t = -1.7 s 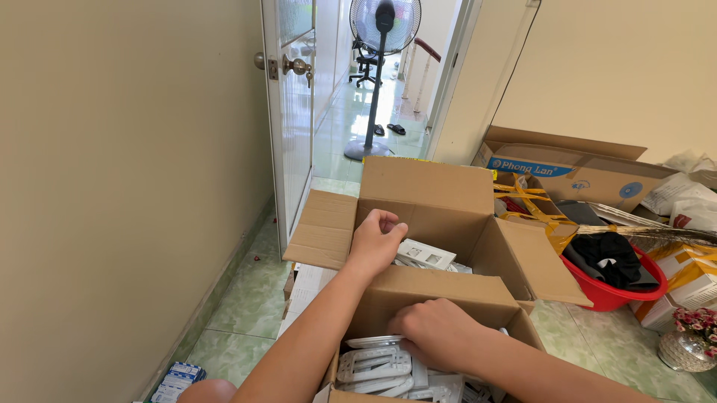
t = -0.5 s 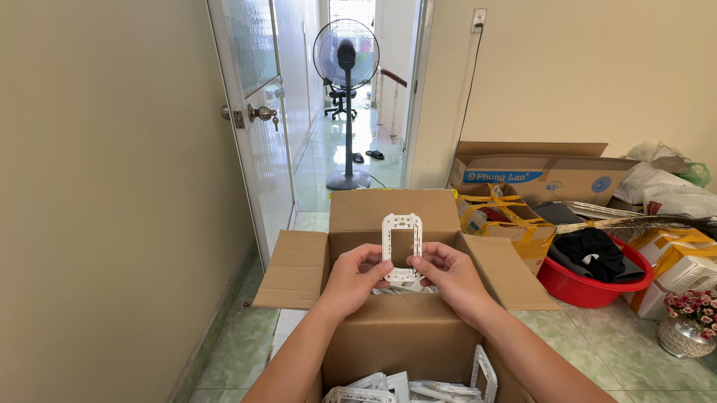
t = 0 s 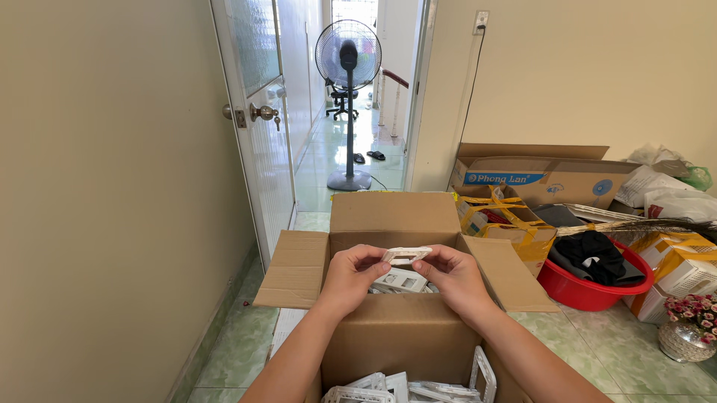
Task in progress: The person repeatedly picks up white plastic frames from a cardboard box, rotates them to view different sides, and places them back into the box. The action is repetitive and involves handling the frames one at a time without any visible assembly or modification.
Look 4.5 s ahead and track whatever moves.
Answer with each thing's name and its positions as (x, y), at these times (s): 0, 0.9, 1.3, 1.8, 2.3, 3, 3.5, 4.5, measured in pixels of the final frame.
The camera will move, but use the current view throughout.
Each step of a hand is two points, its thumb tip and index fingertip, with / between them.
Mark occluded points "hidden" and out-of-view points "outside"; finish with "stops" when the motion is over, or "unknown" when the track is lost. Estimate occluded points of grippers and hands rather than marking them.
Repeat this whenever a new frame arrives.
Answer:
left hand: (389, 267)/(390, 255) (389, 255)/(384, 243) (389, 257)/(381, 242) (394, 261)/(392, 245) (411, 286)/(404, 256) (394, 261)/(390, 242) (392, 267)/(394, 249) (390, 255)/(382, 235)
right hand: (413, 263)/(413, 256) (420, 253)/(414, 248) (415, 256)/(413, 247) (417, 258)/(428, 252) (414, 266)/(422, 261) (419, 257)/(435, 252) (404, 275)/(422, 263) (417, 262)/(416, 241)

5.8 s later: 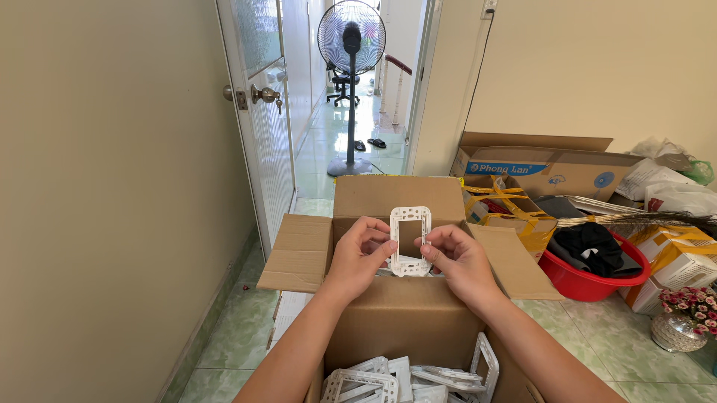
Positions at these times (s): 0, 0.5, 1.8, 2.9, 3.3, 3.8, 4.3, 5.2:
white plastic frame: (410, 240) (410, 244) (419, 250) (404, 241) (395, 264) (404, 265) stops
white plastic frame: (361, 387) (361, 387) (361, 387) (361, 387) (361, 387) (361, 387) (361, 372) (395, 226)
left hand: (395, 244)/(389, 232) (387, 230)/(397, 239) (426, 276)/(418, 243) (395, 233)/(395, 241) (366, 222)/(366, 235) (378, 236)/(378, 241) (379, 240)/(378, 243) (386, 236)/(384, 237)
right hand: (420, 247)/(427, 238) (430, 236)/(417, 237) (414, 252)/(432, 247) (414, 254)/(430, 247) (411, 251)/(404, 256) (396, 307)/(387, 313) (383, 382)/(384, 384) (416, 228)/(404, 234)

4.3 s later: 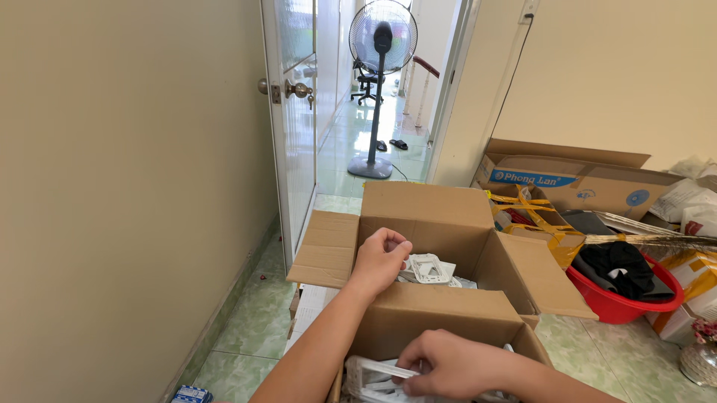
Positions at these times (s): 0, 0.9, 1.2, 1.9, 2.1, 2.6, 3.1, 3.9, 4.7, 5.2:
white plastic frame: (384, 377) (426, 233) (432, 233) (435, 243) (436, 240) (436, 235) (438, 244) (437, 234) stops
left hand: (407, 244)/(405, 247) (415, 241)/(413, 242) (418, 246)/(418, 247) (418, 250)/(418, 242) (419, 252)/(420, 243) (420, 247)/(415, 227) (415, 232)/(423, 235) (421, 247)/(415, 231) (423, 245)/(419, 232) (415, 245)/(416, 233)
right hand: (405, 390)/(405, 391) (447, 236)/(433, 241) (444, 246)/(436, 238) (443, 250)/(442, 243) (441, 248)/(441, 246) (452, 245)/(457, 232) (459, 237)/(444, 237) (449, 253)/(449, 238) (447, 254)/(460, 244) (441, 258)/(457, 251)

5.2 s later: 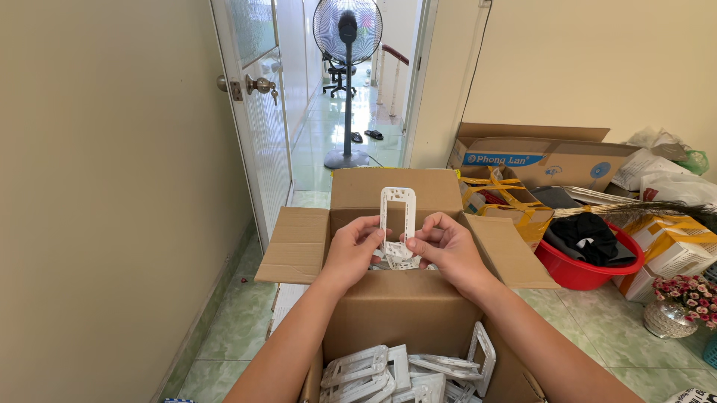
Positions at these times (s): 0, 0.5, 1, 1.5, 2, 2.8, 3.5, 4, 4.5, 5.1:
white plastic frame: (398, 221) (399, 222) (404, 223) (400, 232) (407, 229) (402, 229) (402, 237) (404, 227) (407, 235) (401, 224)
left hand: (382, 232)/(383, 220) (383, 230)/(386, 225) (380, 221)/(389, 227) (387, 232)/(376, 213) (393, 239)/(394, 225) (392, 232)/(387, 219) (385, 227)/(380, 217) (394, 233)/(390, 221) (410, 254)/(401, 233) (389, 232)/(382, 218)
right hand: (407, 242)/(423, 233) (408, 237)/(413, 228) (415, 230)/(410, 225) (412, 238)/(417, 221) (411, 238)/(415, 225) (412, 233)/(418, 219) (415, 229)/(407, 230) (410, 234)/(422, 231) (407, 242)/(419, 239) (410, 232)/(429, 230)

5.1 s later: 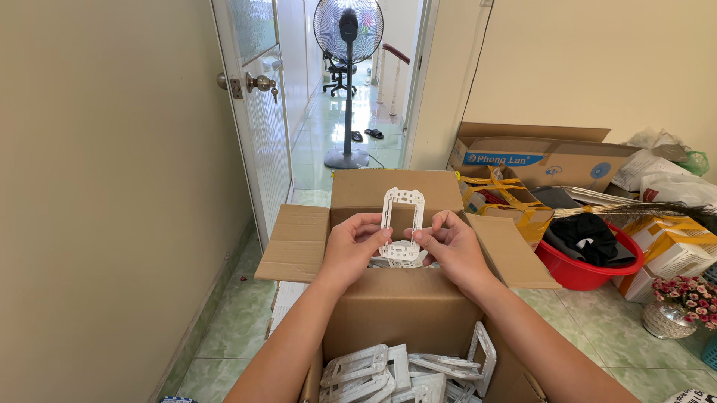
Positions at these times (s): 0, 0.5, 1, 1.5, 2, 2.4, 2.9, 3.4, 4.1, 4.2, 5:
white plastic frame: (402, 224) (395, 239) (391, 268) (398, 244) (398, 244) (398, 244) (398, 244) (398, 244) (398, 244) (398, 244) hidden
white plastic frame: (355, 366) (355, 366) (355, 366) (355, 366) (354, 366) (374, 299) (395, 218) (399, 222) (406, 224) (405, 216) (404, 230)
left hand: (390, 232)/(383, 218) (395, 245)/(395, 231) (357, 207)/(356, 219) (368, 223)/(363, 223) (370, 229)/(370, 228) (371, 229)/(372, 230) (390, 232)/(389, 227) (391, 233)/(389, 220) (389, 236)/(390, 224) (391, 233)/(392, 221) (392, 229)/(390, 227)
right hand: (411, 232)/(430, 230) (395, 258)/(415, 246) (403, 264)/(394, 256) (400, 256)/(395, 256) (385, 383)/(362, 367) (397, 279)/(380, 277) (412, 230)/(405, 224) (410, 231)/(408, 226) (410, 233)/(413, 230) (412, 231)/(412, 229) (416, 227)/(415, 223)

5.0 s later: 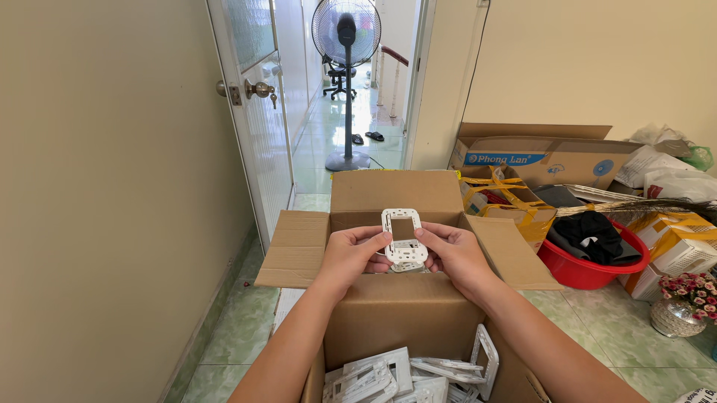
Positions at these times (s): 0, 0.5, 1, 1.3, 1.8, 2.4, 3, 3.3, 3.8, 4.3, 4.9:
left hand: (391, 234)/(389, 232) (395, 236)/(391, 223) (411, 261)/(404, 234) (404, 243)/(397, 226) (391, 234)/(387, 221) (391, 240)/(391, 229) (378, 221)/(387, 235) (389, 236)/(382, 222) (392, 237)/(388, 224) (392, 244)/(392, 231) (393, 236)/(384, 222)
right hand: (415, 232)/(414, 227) (415, 233)/(416, 224) (405, 243)/(400, 235) (415, 237)/(413, 229) (416, 234)/(415, 228) (406, 245)/(408, 239) (421, 233)/(414, 231) (411, 241)/(414, 225) (411, 243)/(420, 223) (411, 243)/(416, 232) (413, 238)/(413, 229)

